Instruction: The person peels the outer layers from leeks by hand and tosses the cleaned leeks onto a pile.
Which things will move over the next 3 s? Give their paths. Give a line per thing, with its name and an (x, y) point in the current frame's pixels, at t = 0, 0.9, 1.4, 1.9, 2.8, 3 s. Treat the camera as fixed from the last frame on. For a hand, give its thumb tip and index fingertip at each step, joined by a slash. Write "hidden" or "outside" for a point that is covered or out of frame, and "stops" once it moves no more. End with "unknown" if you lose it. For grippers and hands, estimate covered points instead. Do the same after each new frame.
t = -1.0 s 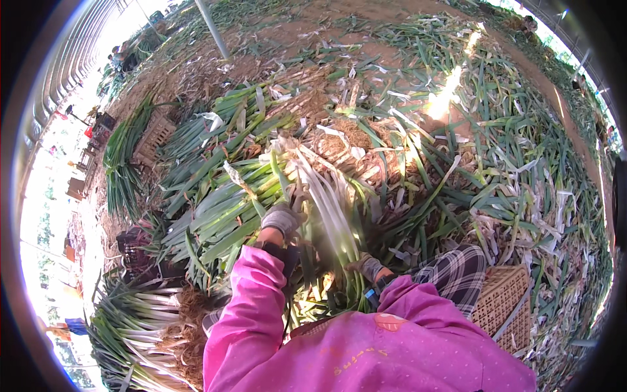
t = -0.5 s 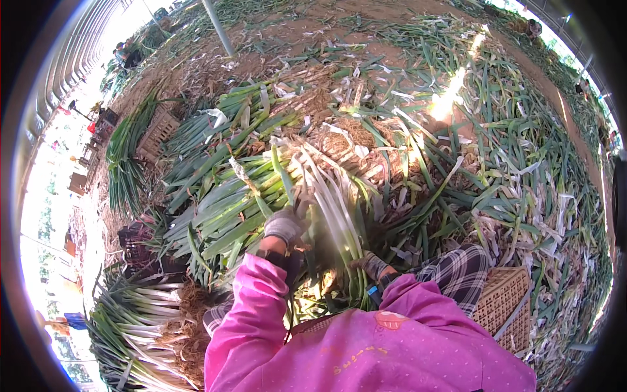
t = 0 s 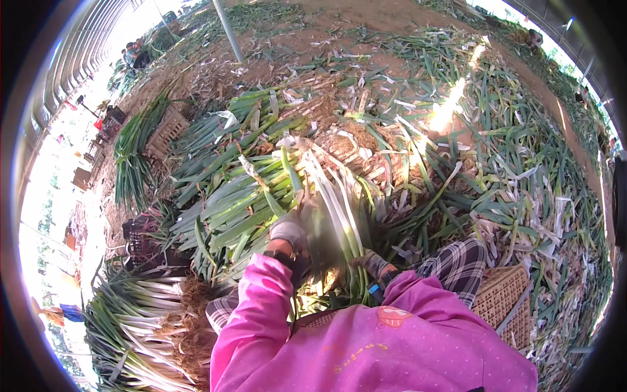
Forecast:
small bunch of white-stemmed leeks: (343, 225) (318, 223) (311, 226) (296, 256) (114, 299) (58, 320)
long green outer leek leaf: hidden hidden (341, 174) (444, 191) hidden hidden
left hand: (321, 222)/(306, 213) (283, 206)/(278, 198) (330, 228)/(323, 208) (313, 250)/(306, 231) (51, 294)/(52, 269) unknown
right hand: (351, 258)/(352, 252) (325, 276)/(330, 257) (341, 182)/(357, 143) (536, 126)/(552, 104) (237, 279)/(225, 215) (257, 231)/(253, 186)

